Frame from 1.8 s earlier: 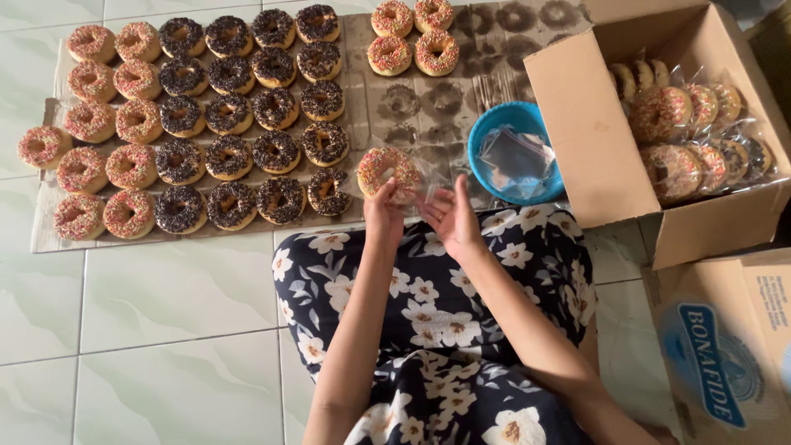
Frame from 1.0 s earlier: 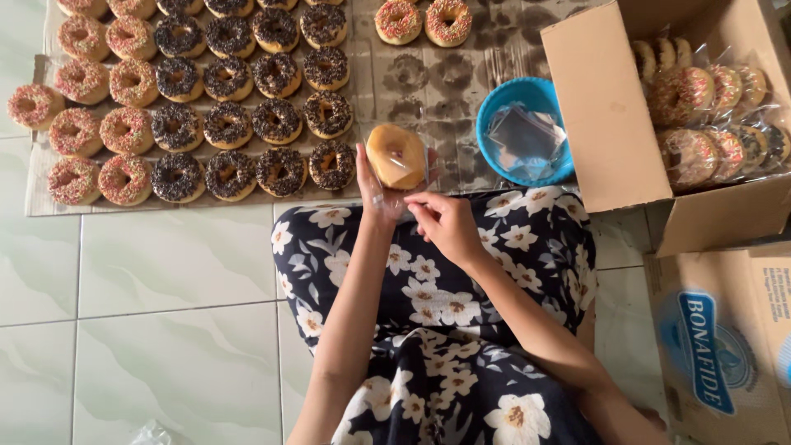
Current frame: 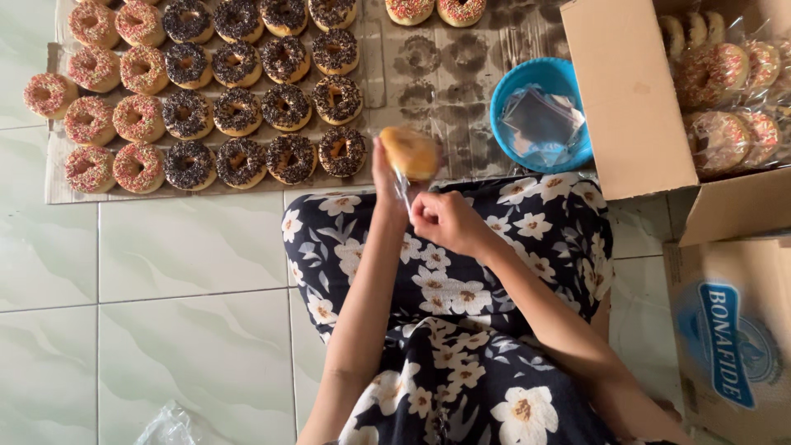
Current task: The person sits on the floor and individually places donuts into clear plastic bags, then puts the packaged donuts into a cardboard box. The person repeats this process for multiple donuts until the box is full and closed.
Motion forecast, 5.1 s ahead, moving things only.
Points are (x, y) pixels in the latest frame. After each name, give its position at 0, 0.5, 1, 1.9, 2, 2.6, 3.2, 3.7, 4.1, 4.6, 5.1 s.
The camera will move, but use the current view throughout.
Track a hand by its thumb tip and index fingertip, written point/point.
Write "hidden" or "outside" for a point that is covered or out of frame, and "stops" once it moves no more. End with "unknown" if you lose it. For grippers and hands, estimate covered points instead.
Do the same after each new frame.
pink sprinkled donut in clear bag: (410, 152) (386, 155) (428, 176) (440, 170) (444, 168) (458, 182) (459, 129) (724, 19) (702, 67) (716, 52) (691, 77)
left hand: (373, 138)/(404, 135) (346, 151)/(385, 135) (399, 149)/(421, 156) (400, 136)/(398, 141) (404, 137)/(401, 140) (419, 150)/(425, 137) (410, 108)/(435, 103) (503, 102)/(499, 97) (504, 149)/(507, 126) (515, 144)/(516, 129) (507, 126)/(507, 129)
right hand: (414, 224)/(419, 223) (443, 170)/(451, 167) (443, 154)/(447, 155) (483, 154)/(473, 141) (483, 152)/(472, 137) (483, 136)/(476, 145) (481, 140)/(486, 121) (729, 20)/outside (690, 74)/(688, 51) (710, 36)/(717, 37) (555, 137)/(558, 125)

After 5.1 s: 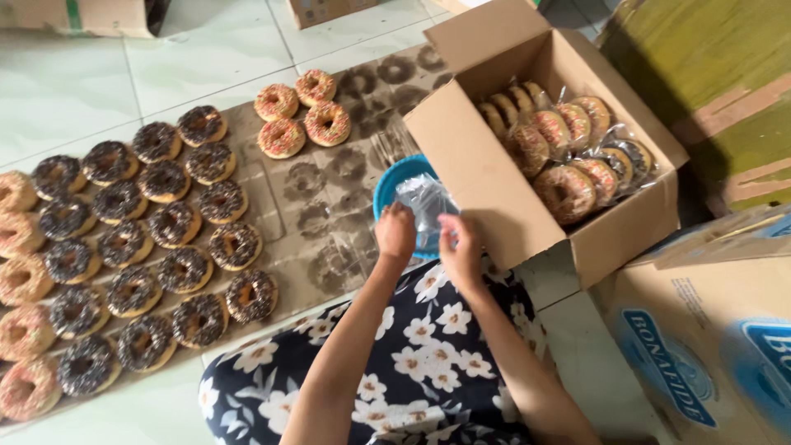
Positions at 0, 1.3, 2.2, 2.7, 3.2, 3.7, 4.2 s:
clear plastic bag: (423, 205) (330, 312) (344, 317) (344, 323) (342, 286) (343, 287) (340, 295)
left hand: (406, 218)/(408, 220) (310, 292)/(303, 284) (332, 278)/(333, 275) (336, 290)/(335, 271) (364, 295)/(368, 290) (320, 301)/(275, 273) (311, 269)/(321, 251)
right hand: (442, 226)/(441, 215) (329, 295)/(325, 278) (341, 304)/(348, 302) (339, 304)/(338, 289) (352, 313)/(356, 291) (326, 292)/(311, 261) (299, 355)/(298, 272)

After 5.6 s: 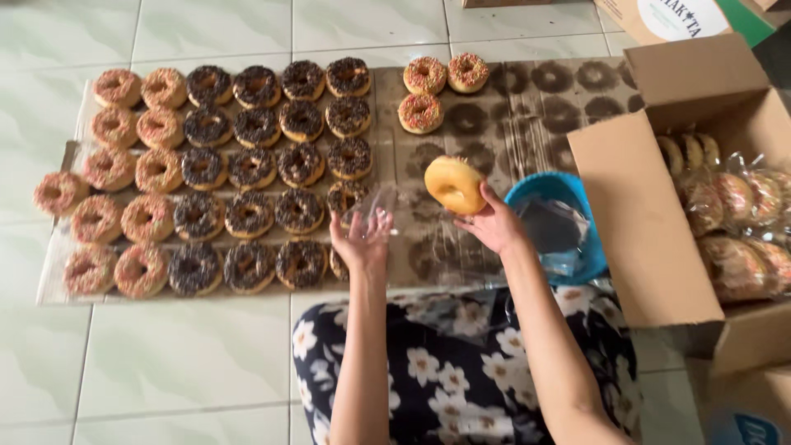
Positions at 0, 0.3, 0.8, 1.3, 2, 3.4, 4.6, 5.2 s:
pink sprinkled donut: (455, 185) (455, 238) (456, 281) (457, 275) (460, 261) (396, 276) (478, 309) (469, 307)
clear plastic bag: (371, 216) (382, 226) (431, 269) (452, 273) (460, 264) (400, 281) (476, 309) (468, 309)
left hand: (331, 215)/(359, 211) (336, 222)/(367, 218) (418, 261)/(398, 231) (457, 278)/(457, 248) (429, 268)/(422, 258) (353, 264)/(385, 241) (436, 265)/(442, 266) (421, 259)/(422, 262)
right hand: (488, 185)/(463, 181) (492, 244)/(482, 203) (440, 302)/(501, 248) (452, 297)/(504, 253) (481, 285)/(482, 285) (490, 289)/(502, 304) (505, 271)/(498, 277) (506, 282)/(501, 273)

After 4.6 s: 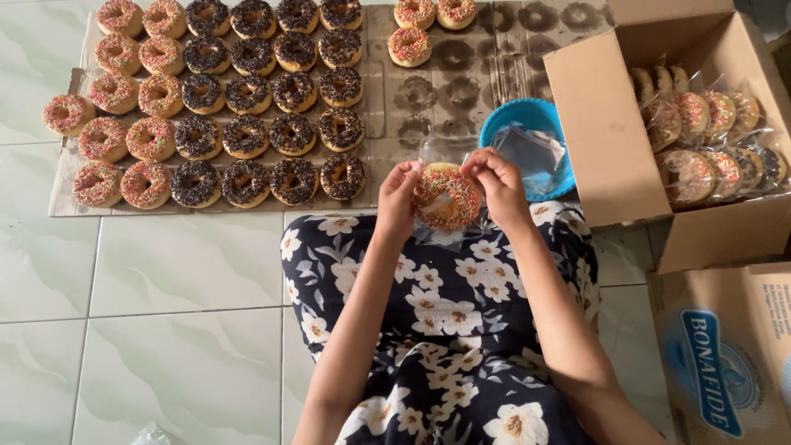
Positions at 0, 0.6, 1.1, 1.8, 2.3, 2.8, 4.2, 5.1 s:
pink sprinkled donut: (446, 198) (435, 191) (442, 186) (437, 199) (415, 190) (454, 170) (703, 64) (703, 64)
clear plastic bag: (445, 200) (435, 195) (442, 192) (437, 203) (417, 193) (455, 167) (704, 62) (704, 62)
left hand: (413, 168)/(419, 171) (398, 156)/(399, 160) (404, 162)/(404, 166) (402, 173)/(422, 160) (371, 165)/(393, 162) (408, 170)/(424, 161) (442, 215)/(415, 200) (415, 196)/(403, 196)
right hand: (473, 168)/(466, 173) (473, 177)/(469, 169) (475, 164)/(468, 159) (461, 156)/(459, 162) (501, 152)/(487, 167) (461, 183)/(463, 184) (674, 47)/(661, 61) (433, 197)/(443, 184)

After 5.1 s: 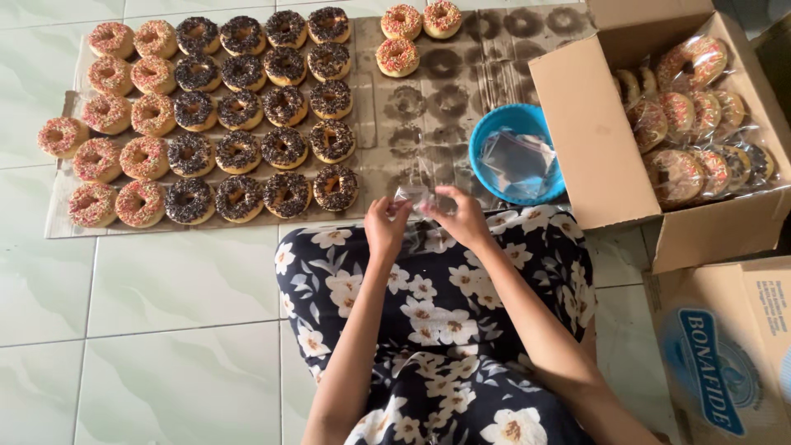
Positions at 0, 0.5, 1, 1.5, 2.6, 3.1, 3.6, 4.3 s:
clear plastic bag: (418, 208) (420, 219) (419, 208) (427, 197) (448, 189) (437, 199) (413, 200) (366, 141)
left hand: (409, 206)/(397, 206) (397, 191)/(399, 186) (401, 198)/(395, 196) (410, 202)/(407, 199) (444, 203)/(450, 198) (472, 222)/(482, 207) (394, 181)/(402, 173) (337, 115)/(356, 109)
right hand: (427, 206)/(437, 193) (443, 190)/(438, 190) (461, 182)/(466, 195) (444, 201)/(440, 187) (424, 226)/(429, 215) (405, 220)/(410, 178) (384, 225)/(380, 190) (432, 148)/(440, 132)

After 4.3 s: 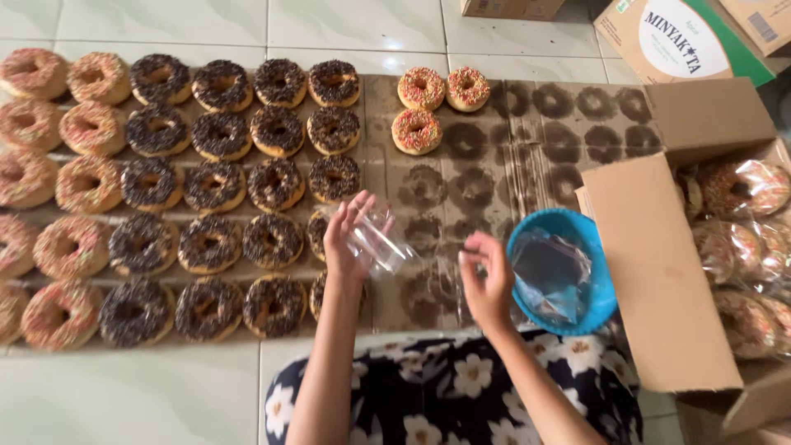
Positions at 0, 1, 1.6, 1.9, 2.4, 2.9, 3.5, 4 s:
pink sprinkled donut: (417, 130) (465, 255) (486, 331) (473, 329) (463, 334) (428, 305) (441, 341) (435, 333)
clear plastic bag: (378, 240) (387, 225) (406, 283) (434, 300) (442, 317) (430, 297) (438, 324) (433, 327)
left hand: (344, 208)/(366, 196) (324, 216)/(352, 204) (365, 268)/(350, 237) (421, 301)/(383, 260) (439, 317)/(451, 289) (433, 313)/(434, 287) (378, 296)/(425, 275) (368, 294)/(420, 276)
right hand: (462, 258)/(474, 241) (463, 275)/(496, 226) (468, 334)/(529, 273) (451, 338)/(529, 287) (443, 354)/(533, 312) (497, 324)/(489, 308) (453, 383)/(452, 373) (430, 393)/(435, 385)

